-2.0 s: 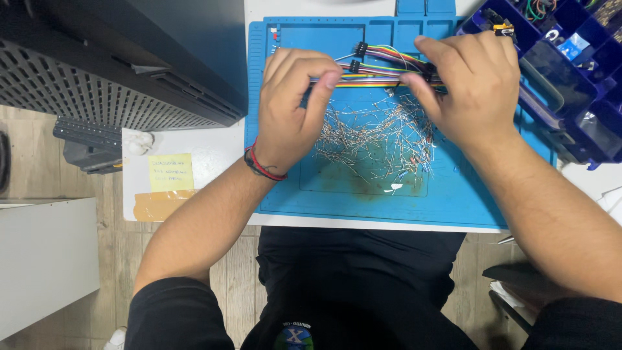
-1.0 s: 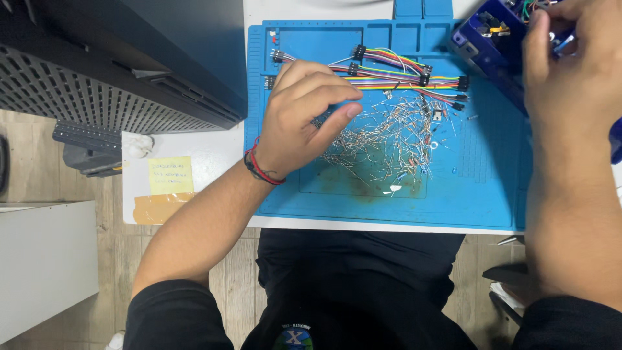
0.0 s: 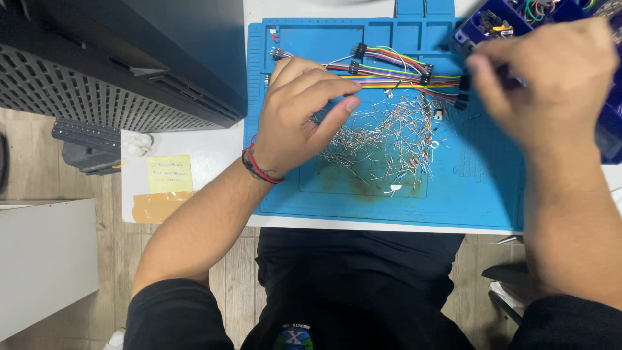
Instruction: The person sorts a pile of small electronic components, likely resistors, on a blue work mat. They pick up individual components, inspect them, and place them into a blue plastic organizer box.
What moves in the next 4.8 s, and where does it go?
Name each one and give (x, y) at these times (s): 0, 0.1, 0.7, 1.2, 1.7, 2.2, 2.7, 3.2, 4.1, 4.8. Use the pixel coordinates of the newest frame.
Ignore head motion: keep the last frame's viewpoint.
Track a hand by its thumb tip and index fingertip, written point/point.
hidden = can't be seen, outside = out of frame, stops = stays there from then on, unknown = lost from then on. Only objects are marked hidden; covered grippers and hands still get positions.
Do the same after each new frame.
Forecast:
small silver metal connector: (389, 92) (389, 92) hidden hidden (386, 105) hidden hidden hidden hidden hidden
thin white wire: (382, 49) (382, 49) hidden hidden hidden (364, 62) (359, 60) (355, 60) (350, 57) (341, 54)
short rainbow jumper wire bundle: (394, 55) (394, 55) (394, 55) (388, 54) (387, 59) (387, 66) stops
left hand: (354, 99)/(355, 91) (356, 98)/(358, 87) (351, 115)/(363, 96) (360, 125)/(362, 98) (360, 122)/(369, 91) (368, 106)/(364, 103) (363, 102)/(360, 102) (358, 99)/(360, 96) (362, 109)/(361, 108) (361, 112)/(361, 109)
right hand: (473, 50)/(483, 54) (430, 80)/(441, 82) (389, 93)/(390, 83) (393, 74)/(396, 83) (387, 94)/(391, 91) (381, 106)/(388, 101) (377, 107)/(384, 105) (388, 93)/(383, 95) (386, 99)/(381, 95) (385, 97)/(375, 89)

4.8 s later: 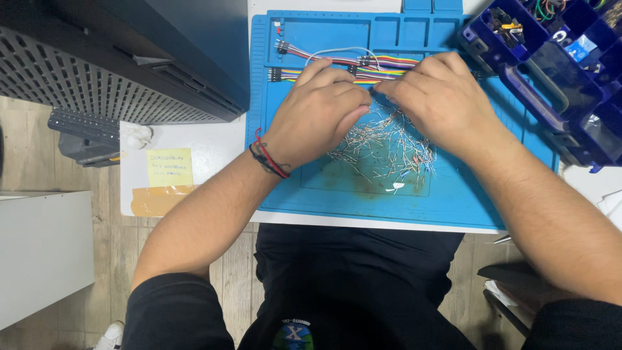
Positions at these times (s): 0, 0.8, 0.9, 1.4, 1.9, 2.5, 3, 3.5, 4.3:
left hand: (366, 108)/(367, 106) (365, 103)/(370, 101) (367, 104)/(371, 102) (373, 109)/(376, 107) (375, 110)/(376, 108) (374, 112)/(376, 109) (373, 110)/(377, 103) (379, 119)/(379, 114) (379, 116)/(377, 97)
right hand: (391, 94)/(380, 86) (503, 39)/(506, 23) (490, 45)/(495, 28) (413, 91)/(419, 80) (415, 96)/(422, 76) (506, 41)/(513, 26) (608, 2)/(597, 29) (393, 132)/(401, 111) outside

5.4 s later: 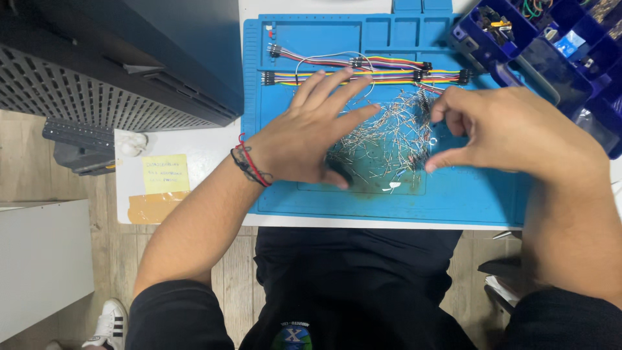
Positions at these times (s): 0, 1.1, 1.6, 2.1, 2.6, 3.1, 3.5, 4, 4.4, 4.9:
left hand: (349, 195)/(378, 109) (373, 133)/(369, 103) (373, 131)/(368, 105) (372, 130)/(368, 105) (372, 128)/(367, 104) (372, 127)/(367, 105) (370, 127)/(366, 105) (370, 127)/(365, 105) stops
right hand: (432, 169)/(440, 122) (445, 145)/(440, 145) (452, 143)/(451, 139) (569, 21)/(581, 20) (503, 106)/(507, 87) (459, 168)/(468, 170) (449, 174)/(464, 175) (596, 90)/(601, 86) outside (588, 78)/(582, 49)

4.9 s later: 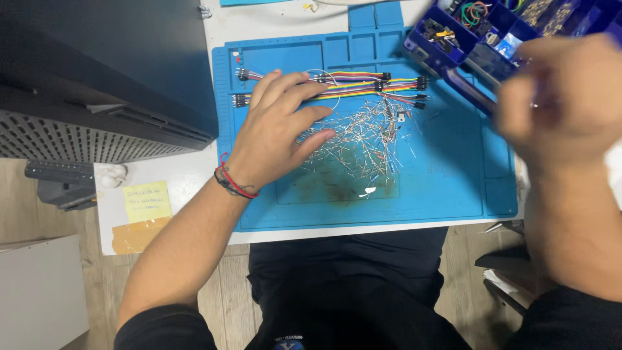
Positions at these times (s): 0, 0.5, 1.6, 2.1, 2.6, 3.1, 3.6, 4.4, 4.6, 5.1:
small dark component with wire leads: hidden hidden (353, 128) (354, 125) (357, 131) (356, 103) (355, 104) (358, 107) (357, 113) (359, 117)
left hand: (335, 133)/(328, 115) (321, 146)/(330, 123) (349, 130)/(351, 124) (350, 128)/(351, 123) (354, 134)/(354, 131) (352, 103)/(355, 96) (349, 108)/(352, 104) (350, 109)/(354, 107) (351, 114)/(353, 113) (352, 121)/(354, 116)
right hand: (526, 74)/(517, 50) (373, 124)/(369, 114) (354, 132)/(361, 122) (359, 121)/(360, 118) (362, 124)/(360, 122) (362, 97)/(369, 96) (358, 100)/(359, 105) (362, 99)/(365, 106) (359, 104)/(365, 110) (361, 113)/(366, 114)

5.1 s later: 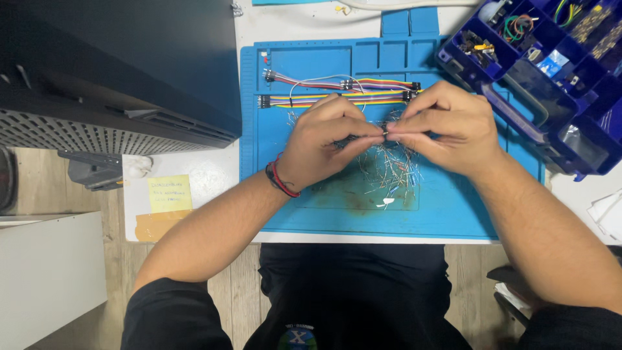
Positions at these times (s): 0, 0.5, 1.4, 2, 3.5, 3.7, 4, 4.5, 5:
right hand: (387, 130)/(392, 131) (388, 126)/(391, 132) (388, 128)/(390, 131) (387, 132)/(391, 134) (587, 63)/(570, 65) outside outside (471, 99)/(470, 86) (410, 153)/(406, 140)

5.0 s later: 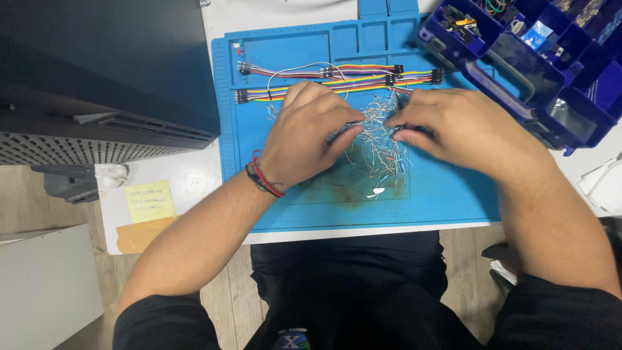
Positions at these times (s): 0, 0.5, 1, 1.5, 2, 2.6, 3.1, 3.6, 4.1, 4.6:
small black transistor: hidden (391, 127) (371, 126) (368, 127) (384, 114) hidden hidden hidden hidden hidden
left hand: (361, 127)/(363, 122) (364, 130)/(364, 122) (363, 128)/(367, 127) (360, 126)/(366, 125) (361, 125)/(366, 124) (357, 124)/(362, 125) (358, 124)/(360, 126) (357, 124)/(361, 125) (357, 121)/(361, 123) (331, 111)/(350, 105)
right hand: (396, 139)/(392, 126) (395, 125)/(397, 122) (378, 123)/(378, 119) (374, 127)/(373, 121) (393, 108)/(394, 111) outside unknown

